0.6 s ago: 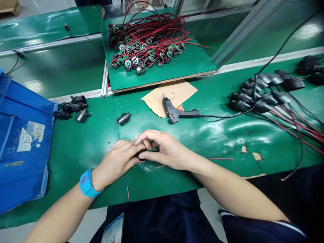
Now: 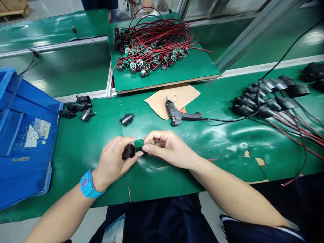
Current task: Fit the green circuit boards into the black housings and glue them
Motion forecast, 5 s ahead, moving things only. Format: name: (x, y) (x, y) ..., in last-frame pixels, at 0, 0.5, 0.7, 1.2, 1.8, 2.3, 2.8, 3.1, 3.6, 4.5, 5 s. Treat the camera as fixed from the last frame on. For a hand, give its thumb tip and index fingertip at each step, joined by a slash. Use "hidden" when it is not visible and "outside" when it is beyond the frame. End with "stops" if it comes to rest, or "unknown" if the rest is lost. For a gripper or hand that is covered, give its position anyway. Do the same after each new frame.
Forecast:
black plastic housing: (129, 151) (121, 151) (119, 148) (125, 148) (121, 147) (115, 155) (130, 147) (131, 148) (132, 148) (132, 149) (135, 153)
green circuit board with motor and wires: (139, 144) (130, 142) (127, 140) (128, 139) (125, 139) (125, 145) (138, 138) (136, 143) (133, 146) (132, 148) (135, 153)
black hot glue gun: (176, 115) (177, 115) (180, 111) (170, 138) (159, 155) (171, 108) stops
left hand: (139, 153)/(134, 141) (131, 148)/(126, 140) (130, 146)/(123, 139) (130, 146)/(125, 139) (128, 146)/(121, 139) (128, 151)/(121, 143) (136, 152)/(137, 137) (139, 153)/(139, 138) (137, 152)/(141, 138) (134, 153)/(134, 130) (137, 156)/(128, 124)
right hand: (141, 153)/(146, 150) (185, 121)/(180, 107) (183, 118)/(176, 110) (163, 149)/(163, 143) (161, 149)/(160, 146) (175, 116)/(174, 103) (143, 141)/(142, 138) (148, 144)/(140, 144) (144, 154)/(138, 148) (141, 146)/(135, 145) (229, 90)/(213, 111)

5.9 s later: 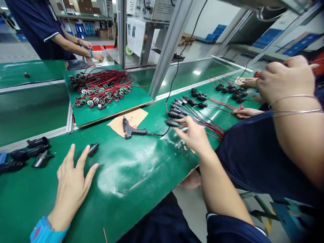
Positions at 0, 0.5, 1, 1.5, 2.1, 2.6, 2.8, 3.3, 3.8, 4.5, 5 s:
black plastic housing: (93, 149) (91, 158) (93, 166) (77, 181) (85, 193) (87, 188) (88, 186) (97, 179) (102, 180) (103, 184) (110, 182)
green circuit board with motor and wires: hidden hidden (102, 106) (87, 153) (106, 168) (113, 171) (112, 177) (118, 158) (120, 161) (116, 173) (112, 168)
left hand: (95, 164)/(89, 146) (92, 162)/(89, 156) (96, 167)/(96, 160) (72, 164)/(88, 158) (98, 185)/(91, 178) (103, 186)/(103, 173) (105, 184)/(101, 175) (103, 182)/(100, 170) (107, 186)/(99, 169) (110, 196)/(105, 162) (112, 192)/(111, 176)
right hand: (174, 128)/(176, 122) (176, 117)/(178, 112) (107, 110)/(104, 104) (82, 159)/(81, 152) (100, 171)/(97, 177) (101, 185)/(104, 176) (102, 179)/(99, 177) (107, 162)/(109, 160) (111, 167)/(109, 165) (108, 179)/(106, 177) (107, 173)/(103, 174)

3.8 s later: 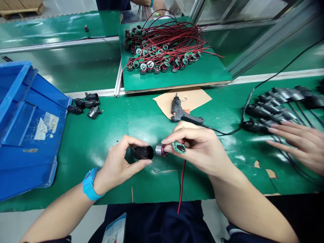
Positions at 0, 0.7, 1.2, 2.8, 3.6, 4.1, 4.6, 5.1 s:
black hot glue gun: (180, 112) (180, 112) (180, 112) (180, 112) (188, 132) (174, 137) (179, 116) (183, 111)
black plastic housing: (143, 153) (146, 158) (150, 158) (129, 148) (120, 142) (121, 143) (119, 144) (126, 148)
green circuit board with motor and wires: (179, 146) (167, 156) (163, 148) (140, 142) (131, 134) (132, 136) (130, 136) (138, 141)
left hand: (149, 162)/(144, 142) (152, 172)/(154, 138) (152, 168)/(153, 153) (141, 148)/(137, 140) (133, 140)/(126, 133) (132, 142)/(126, 134) (132, 142)/(125, 134) (139, 146)/(132, 135)
right hand: (164, 147)/(162, 145) (156, 158)/(154, 154) (157, 151)/(150, 149) (167, 130)/(163, 126) (186, 142)/(189, 145) (170, 147)/(180, 150) (177, 124)/(184, 117) (145, 149)/(141, 145)

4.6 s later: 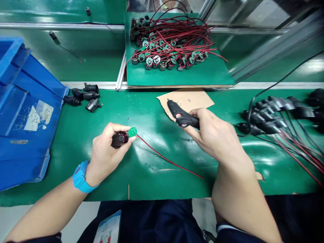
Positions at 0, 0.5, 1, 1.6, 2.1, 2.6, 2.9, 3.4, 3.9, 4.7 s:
black plastic housing: (120, 140) (127, 145) (139, 142) (139, 143) (137, 143) (138, 149) (208, 129) (266, 128) (266, 128) hidden
green circuit board with motor and wires: (132, 132) (141, 138) (145, 136) (142, 141) (139, 143) hidden hidden hidden hidden hidden
black plastic housing: (93, 105) (93, 105) (93, 105) (93, 105) (93, 105) (93, 105) (93, 105) (98, 110) (105, 115) (118, 124)
left hand: (133, 139)/(127, 131) (141, 144)/(134, 132) (145, 149)/(146, 134) (147, 148)/(150, 137) (141, 144)/(141, 135) (145, 152)/(143, 135) (128, 127)/(120, 104) (106, 114)/(103, 104) (106, 112)/(105, 97) (120, 122)/(122, 114)
right hand: (180, 123)/(187, 117) (149, 148)/(144, 142) (158, 140)/(152, 139) (155, 151)/(147, 149) (150, 159)/(143, 153) (151, 158)/(142, 147) (216, 139)/(214, 130) (274, 137)/(280, 133) (255, 138)/(259, 132) (186, 75)/(185, 65)

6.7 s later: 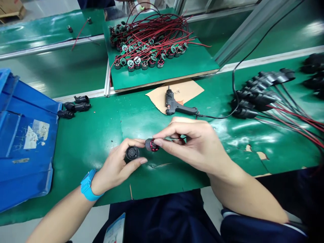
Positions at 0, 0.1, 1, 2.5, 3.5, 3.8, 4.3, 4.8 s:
black plastic housing: (133, 153) (131, 149) (133, 152) (139, 146) (140, 149) (143, 147) (123, 147) (112, 144)
green circuit board with motor and wires: (170, 140) (183, 127) (155, 142) (149, 139) (151, 142) (152, 144) (133, 139) (127, 137)
left hand: (143, 158)/(142, 145) (138, 154)/(138, 143) (143, 155)/(145, 141) (137, 149)/(143, 138) (141, 153)/(148, 141) (139, 152)/(147, 141) (136, 146)/(130, 136) (130, 143)/(123, 135)
right hand: (155, 139)/(152, 140) (175, 132)/(172, 126) (148, 145)/(143, 139) (141, 145)/(139, 137) (142, 149)/(140, 138) (141, 150)/(141, 140) (143, 139)/(135, 127) (185, 113)/(179, 98)

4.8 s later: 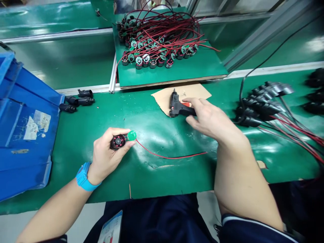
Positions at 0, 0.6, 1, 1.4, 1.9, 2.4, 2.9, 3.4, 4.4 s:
black hot glue gun: (178, 107) (174, 132) (169, 134) (158, 134) (179, 109) stops
black plastic housing: (118, 142) (114, 141) (115, 141) (113, 142) (117, 144) (132, 142) (134, 143) (135, 143) (132, 140)
green circuit board with motor and wires: (132, 136) (128, 134) (128, 134) (129, 135) (132, 138) (142, 136) (137, 141) (137, 141) (134, 142)
left hand: (134, 142)/(128, 133) (132, 140)/(124, 132) (132, 141)/(124, 132) (131, 140)/(123, 132) (135, 144)/(127, 136) (139, 147)/(141, 133) (141, 148)/(141, 136) (138, 149)/(143, 132) (135, 145)/(131, 128)
right hand: (191, 116)/(185, 101) (176, 144)/(181, 146) (172, 145)/(180, 149) (165, 137)/(171, 134) (169, 124)/(166, 115) (147, 139)/(148, 137) (151, 144)/(141, 142) (149, 150)/(138, 147) (138, 162)/(139, 140)

